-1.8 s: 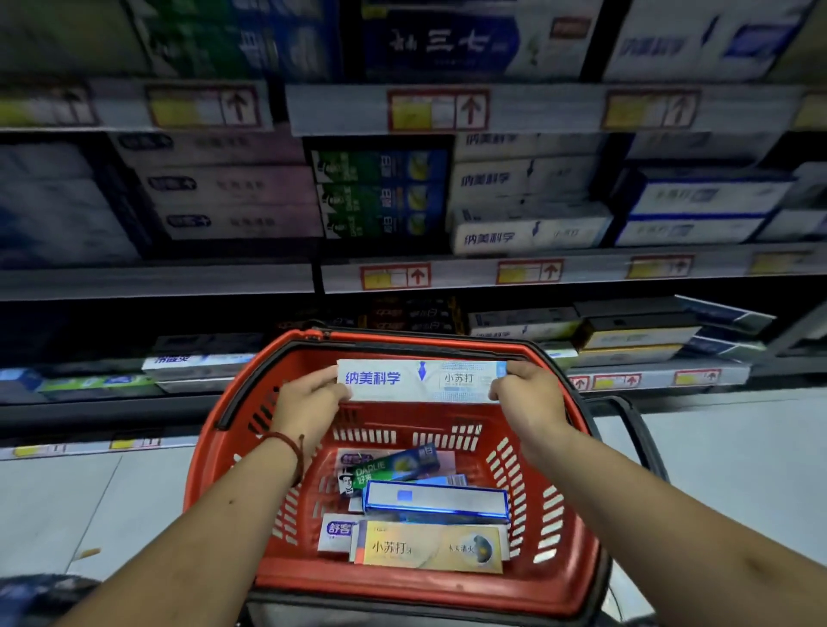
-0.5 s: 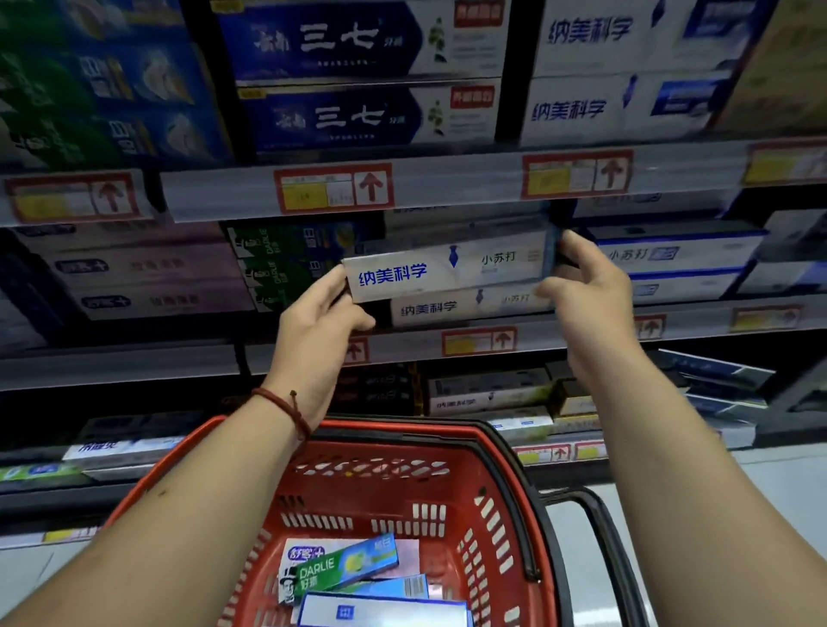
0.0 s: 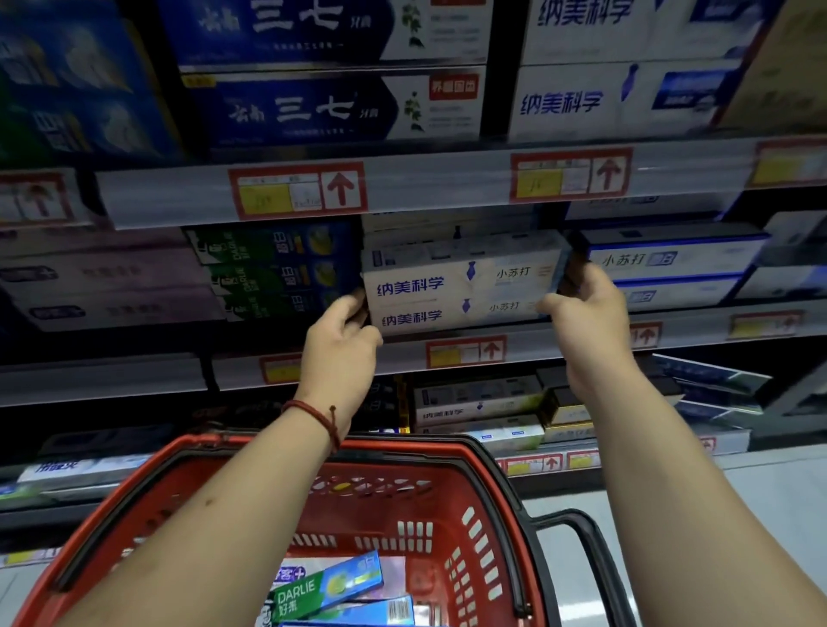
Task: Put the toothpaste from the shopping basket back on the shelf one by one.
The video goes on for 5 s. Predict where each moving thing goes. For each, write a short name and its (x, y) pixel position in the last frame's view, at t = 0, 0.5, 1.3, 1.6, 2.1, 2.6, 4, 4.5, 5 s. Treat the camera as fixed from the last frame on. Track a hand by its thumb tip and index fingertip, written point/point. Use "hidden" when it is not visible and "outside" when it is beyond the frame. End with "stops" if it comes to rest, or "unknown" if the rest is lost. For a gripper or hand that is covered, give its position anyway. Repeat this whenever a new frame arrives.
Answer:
white toothpaste box with blue edges: outside outside outside outside outside outside (352, 581) (348, 512) (382, 436)
left hand: (373, 336)/(363, 290) (389, 333)/(377, 298) (404, 335)/(373, 300) (364, 339)/(360, 302) (264, 463)/(266, 391) (269, 596)/(286, 521) (280, 578)/(282, 554) (252, 528)/(255, 510) (268, 488)/(275, 439)
right hand: (542, 305)/(547, 269) (524, 315)/(541, 282) (519, 315)/(542, 282) (488, 323)/(506, 280) (346, 447)/(350, 367) (331, 606)/(331, 513) (364, 579)/(374, 560) (405, 499)/(427, 471) (484, 438)/(489, 431)

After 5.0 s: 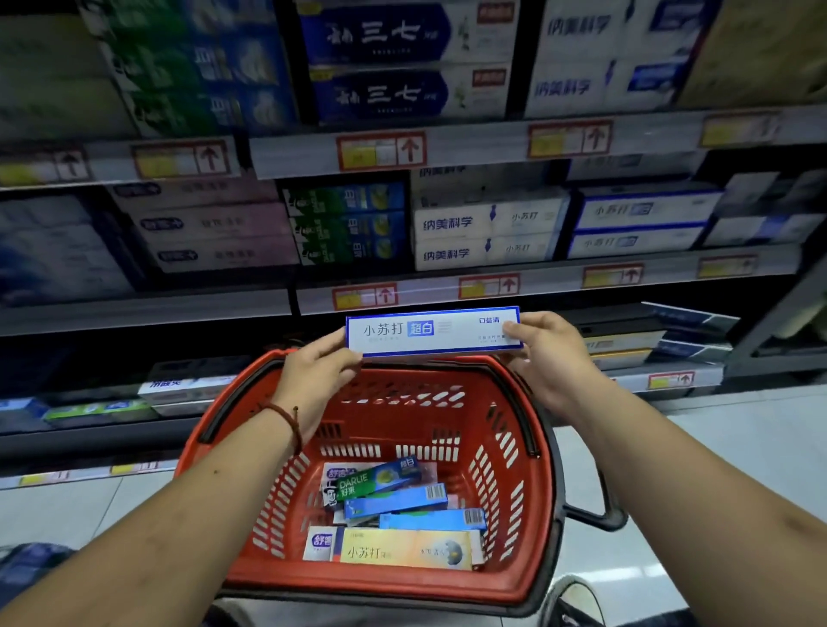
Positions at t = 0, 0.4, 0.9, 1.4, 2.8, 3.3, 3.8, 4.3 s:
white toothpaste box with blue edges: (433, 331) (515, 278) (623, 227) (647, 190) (649, 179) stops
left hand: (358, 360)/(358, 332) (442, 319)/(443, 273) (561, 245)/(556, 202) (596, 206)/(586, 170) (589, 228)/(589, 202) (482, 272)/(478, 241) (357, 387)/(359, 344) (351, 496)/(353, 459)
right hand: (506, 326)/(509, 324) (609, 273)/(606, 260) (718, 230)/(719, 209) (728, 203)/(727, 174) (711, 218)/(722, 208) (572, 257)/(584, 222) (401, 384)/(411, 332) (388, 513)/(399, 467)

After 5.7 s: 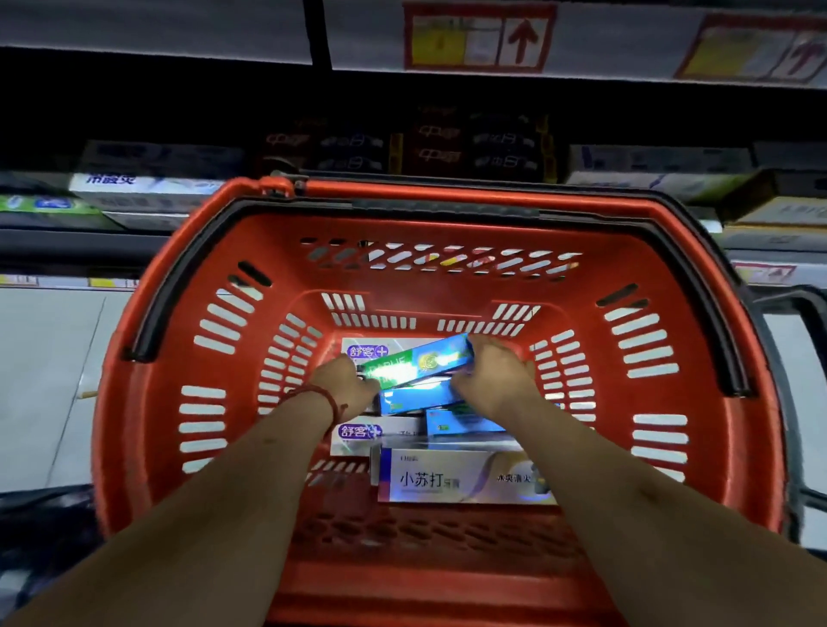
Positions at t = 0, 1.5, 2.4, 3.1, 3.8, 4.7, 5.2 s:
green and blue Darlie toothpaste box: (416, 362) outside outside outside outside stops
green and blue Darlie toothpaste box: (419, 394) (419, 394) (419, 394) (419, 394) (419, 394) (419, 394) (440, 355)
left hand: (373, 380)/(358, 382) outside outside outside (404, 69)/outside (381, 367)/(380, 340) (383, 371)/(391, 344)
right hand: (460, 374)/(467, 344) outside outside outside (486, 75)/outside (486, 364)/(484, 306) (495, 358)/(484, 336)

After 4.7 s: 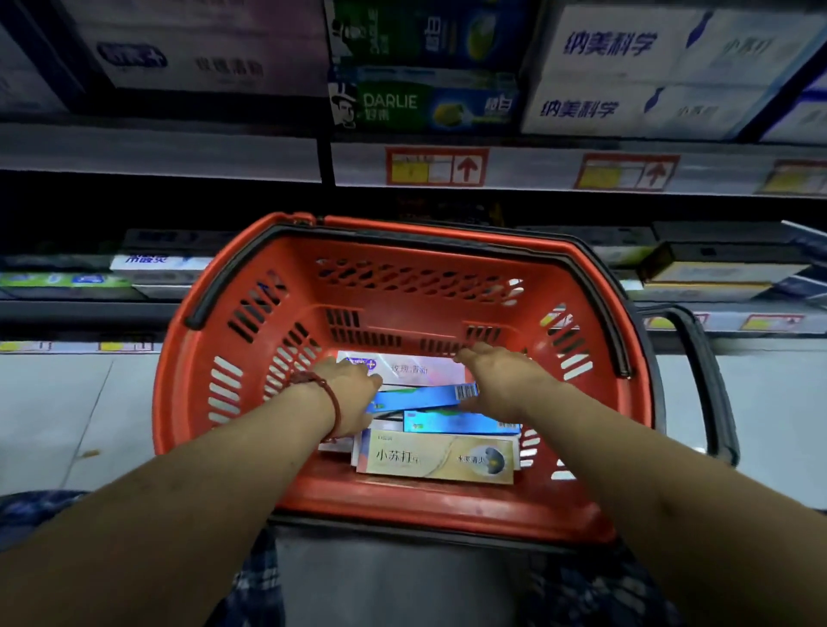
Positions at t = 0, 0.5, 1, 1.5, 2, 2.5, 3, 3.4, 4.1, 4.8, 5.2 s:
green and blue Darlie toothpaste box: (421, 397) (422, 405) (413, 395) (425, 320) (424, 172) (427, 71) (426, 64) (427, 63) (433, 63) (426, 53) (426, 55)
left hand: (371, 409)/(370, 386) (372, 415)/(379, 391) (372, 388)/(372, 366) (356, 328)/(345, 312) (327, 176)/(320, 173) (333, 69)/(299, 14) (357, 103)/(312, 55) (366, 103)/(328, 78) (369, 127)/(337, 82) (376, 107)/(339, 82) (372, 125)/(333, 85)
right hand: (459, 402)/(456, 354) (469, 400)/(460, 382) (467, 389)/(458, 365) (484, 312)/(486, 295) (533, 139)/(540, 140) (520, 75)/(554, 14) (491, 99)/(518, 45) (505, 120)/(521, 80) (475, 125)/(529, 96) (489, 142)/(519, 94) (487, 146)/(529, 99)

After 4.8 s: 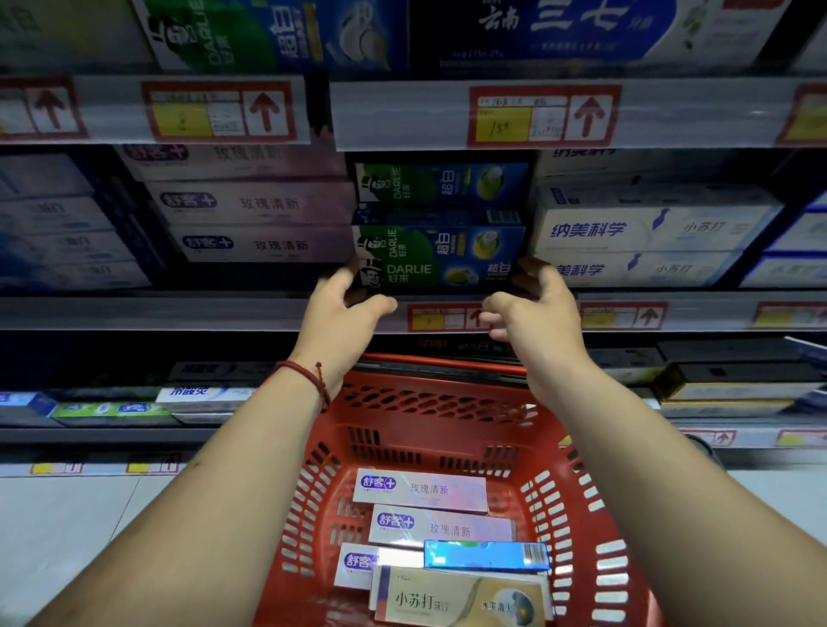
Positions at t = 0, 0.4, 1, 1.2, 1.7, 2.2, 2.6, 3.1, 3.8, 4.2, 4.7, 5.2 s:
green and blue Darlie toothpaste box: (486, 556) (486, 556) (486, 556) (486, 556) (486, 556) (470, 558) (469, 524) (459, 477) (452, 316) (433, 231) (439, 201) (441, 206)
left hand: (401, 291)/(370, 260) (397, 298)/(365, 262) (396, 373)/(389, 334) (422, 448)/(416, 399) (431, 548)/(438, 527) (443, 558)/(438, 536) (453, 532)/(450, 516) (420, 470)/(421, 465) (372, 323)/(380, 312) (357, 252)/(341, 208) (385, 245)/(350, 199) (386, 255)/(367, 226)
right hand: (495, 307)/(517, 265) (494, 309)/(526, 267) (451, 364)/(455, 306) (447, 421)/(451, 357) (527, 559)/(513, 521) (498, 556)/(506, 543) (499, 558)/(506, 540) (489, 497)/(494, 478) (526, 311)/(549, 303) (513, 253)/(522, 215) (498, 228)/(534, 182) (505, 248)/(533, 209)

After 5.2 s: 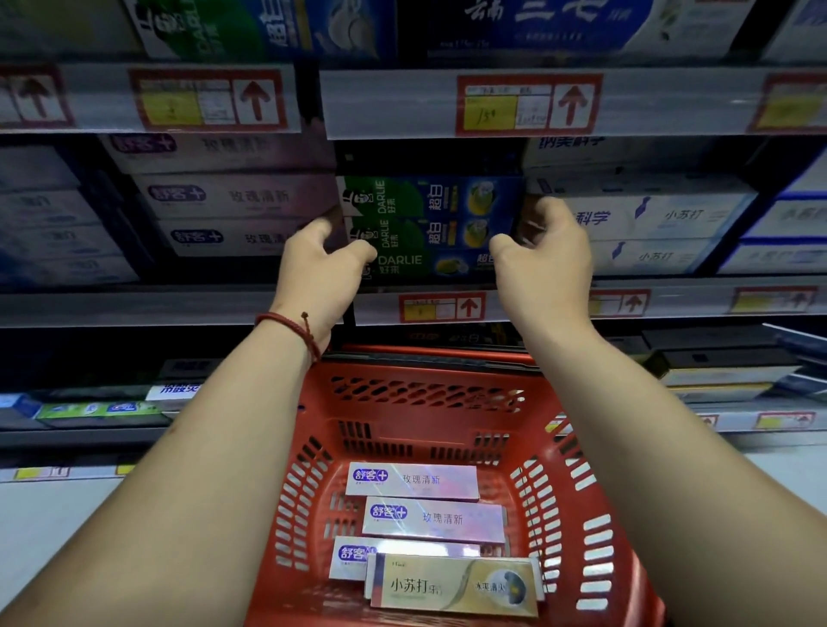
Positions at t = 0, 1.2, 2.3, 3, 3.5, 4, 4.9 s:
gold toothpaste box: (455, 584) (455, 584) (455, 584) (456, 588) (460, 544) (484, 423) outside
left hand: (377, 244)/(357, 217) (367, 257)/(365, 220) (411, 432)/(406, 372) (393, 605)/(393, 554) (410, 527)/(395, 542) (397, 415)/(401, 415) outside
right hand: (494, 236)/(520, 199) (477, 251)/(515, 215) (449, 420)/(447, 361) (526, 607)/(522, 573) (501, 529)/(504, 531) (565, 423)/(555, 397) outside

